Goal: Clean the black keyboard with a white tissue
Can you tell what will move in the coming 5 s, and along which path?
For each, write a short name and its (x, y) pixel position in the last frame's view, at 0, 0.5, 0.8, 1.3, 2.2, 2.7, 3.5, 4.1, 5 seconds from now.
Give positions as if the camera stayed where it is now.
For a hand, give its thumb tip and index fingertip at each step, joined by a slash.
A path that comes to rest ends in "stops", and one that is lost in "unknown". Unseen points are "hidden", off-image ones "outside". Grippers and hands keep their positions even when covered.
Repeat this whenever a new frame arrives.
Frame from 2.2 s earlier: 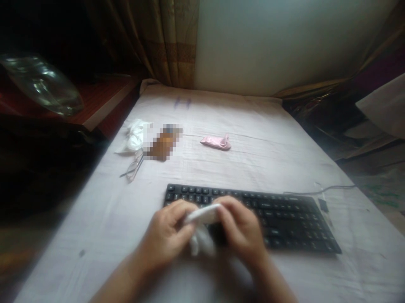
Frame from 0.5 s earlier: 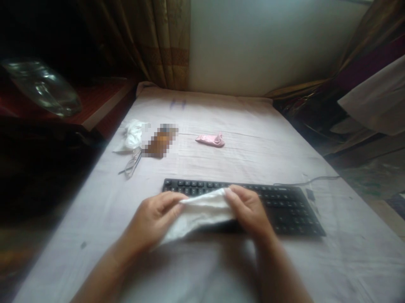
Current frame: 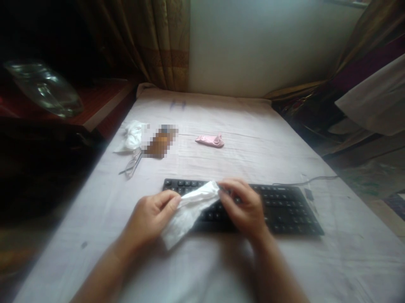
white tissue: (191, 210) (194, 208) (209, 188) (220, 188) (210, 214) (213, 212) (209, 211) (216, 207) (210, 202)
left hand: (180, 201)/(180, 210) (178, 200)/(182, 201) (174, 171)/(177, 172) (182, 194)/(179, 195) (184, 197)/(185, 197) (179, 195)/(186, 190) (210, 219)/(210, 194) (196, 194)/(198, 188) (208, 208)/(204, 206)
right hand: (222, 190)/(218, 183) (222, 186)/(215, 189) (240, 170)/(229, 168) (265, 201)/(257, 205) (241, 205)/(237, 205) (248, 198)/(237, 191) (214, 218)/(209, 194) (243, 194)/(238, 185) (218, 217)/(210, 219)

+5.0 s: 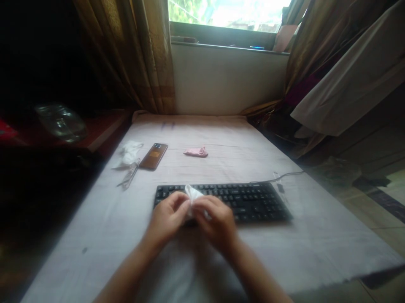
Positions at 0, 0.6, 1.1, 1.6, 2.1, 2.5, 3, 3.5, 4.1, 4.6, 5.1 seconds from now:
white tissue: (192, 198) (197, 220) (196, 220) (199, 219) (195, 226) (197, 241) (179, 220) (164, 203) (160, 197) (164, 195) (161, 197)
left hand: (191, 202)/(190, 203) (189, 210)/(190, 210) (189, 208)/(192, 205) (192, 215)/(193, 204) (189, 224)/(192, 225) (183, 217)/(188, 219) (171, 212)/(173, 225) (158, 199)/(158, 214) (152, 190)/(157, 188) stops
right hand: (198, 207)/(192, 210) (200, 203)/(196, 202) (198, 203)/(197, 206) (199, 204)/(197, 205) (199, 217)/(196, 218) (189, 212)/(186, 214) (179, 214)/(174, 212) (170, 201)/(168, 207) (164, 193)/(165, 203) (169, 193)/(170, 200) (167, 196)/(167, 204)

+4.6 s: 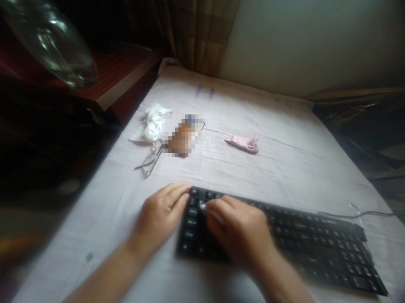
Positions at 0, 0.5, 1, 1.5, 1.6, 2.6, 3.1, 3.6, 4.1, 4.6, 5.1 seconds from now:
white tissue: (202, 206) (197, 206) (205, 202) (219, 206) (223, 206) (221, 228) (225, 242) (225, 237) (225, 232) (226, 228) (225, 222)
left hand: (186, 194)/(192, 186) (184, 195)/(191, 187) (185, 195)/(192, 187) (185, 196)/(191, 186) (185, 195)/(191, 186) (212, 235)/(222, 215) (215, 244)/(234, 240) (209, 246)/(212, 250) (208, 237)/(198, 257) (202, 226)/(190, 247) (187, 197)/(193, 186)
right hand: (214, 208)/(211, 217) (207, 209)/(206, 220) (216, 206)/(211, 208) (230, 209)/(222, 212) (232, 208)/(224, 210) (229, 230)/(225, 233) (233, 244)/(238, 262) (225, 253)/(225, 261) (226, 250)/(214, 256) (237, 233)/(232, 242) (238, 226)/(229, 231)

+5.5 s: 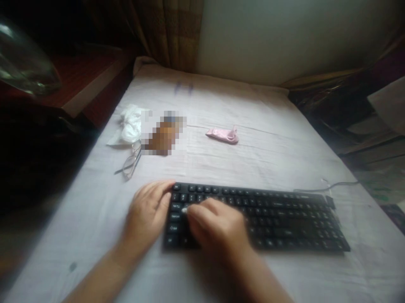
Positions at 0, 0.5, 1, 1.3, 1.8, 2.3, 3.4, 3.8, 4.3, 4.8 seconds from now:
white tissue: (185, 210) (215, 207) (231, 210) (225, 215) (225, 209) (230, 230) (246, 210) (245, 217) (248, 227) (250, 212)
right hand: (200, 213)/(195, 220) (226, 210)/(220, 214) (240, 212)/(233, 214) (236, 219)/(230, 223) (235, 215)/(229, 217) (243, 237)/(235, 239) (254, 217)/(247, 214) (254, 225)/(245, 223) (258, 236)/(249, 234) (258, 219)/(248, 215)

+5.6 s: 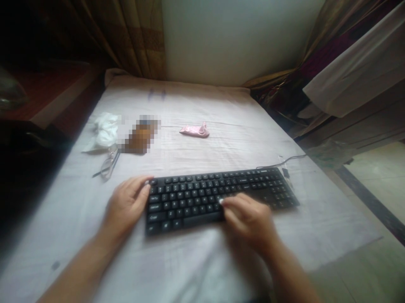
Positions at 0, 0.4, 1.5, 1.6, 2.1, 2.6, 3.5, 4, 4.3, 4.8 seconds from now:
white tissue: (221, 201) (221, 208) (222, 186) (227, 185) (225, 191) (228, 194) (228, 208) (229, 214) (237, 181) (226, 183)
right hand: (229, 206)/(221, 205) (229, 212)/(222, 214) (229, 190)/(223, 189) (234, 188)/(227, 188) (231, 195)/(225, 195) (236, 198)/(228, 198) (237, 211)/(229, 215) (239, 215)/(232, 220) (244, 184)/(237, 183) (232, 187)/(226, 186)

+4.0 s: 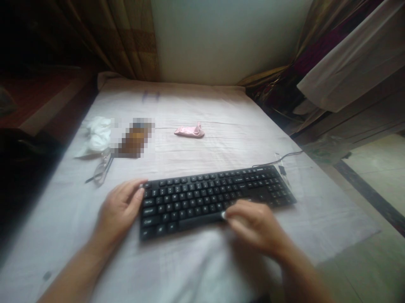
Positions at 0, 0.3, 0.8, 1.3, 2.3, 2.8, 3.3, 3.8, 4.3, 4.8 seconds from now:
white tissue: (224, 215) (231, 181) (221, 184) (226, 185) (231, 198) (229, 203) (229, 210) (276, 186) (281, 186) (269, 157)
black keyboard: (217, 197) (216, 197) (216, 197) (216, 198) (217, 197) (216, 198) (217, 198) (212, 199) (210, 193) (206, 172)
left hand: (142, 190)/(146, 183) (142, 190)/(146, 182) (141, 190)/(145, 182) (141, 190)/(144, 182) (141, 190)/(145, 182) (142, 190)/(145, 182) (142, 190)/(145, 183) (141, 190)/(144, 182) (146, 196)/(144, 180) (155, 173)/(149, 158)
right hand: (234, 216)/(227, 221) (239, 184)/(232, 183) (227, 187)/(222, 187) (233, 188)/(227, 188) (239, 200)/(231, 202) (237, 206)/(229, 209) (239, 213)/(231, 216) (280, 177)/(276, 173) (272, 172)/(271, 172) (262, 150)/(259, 152)

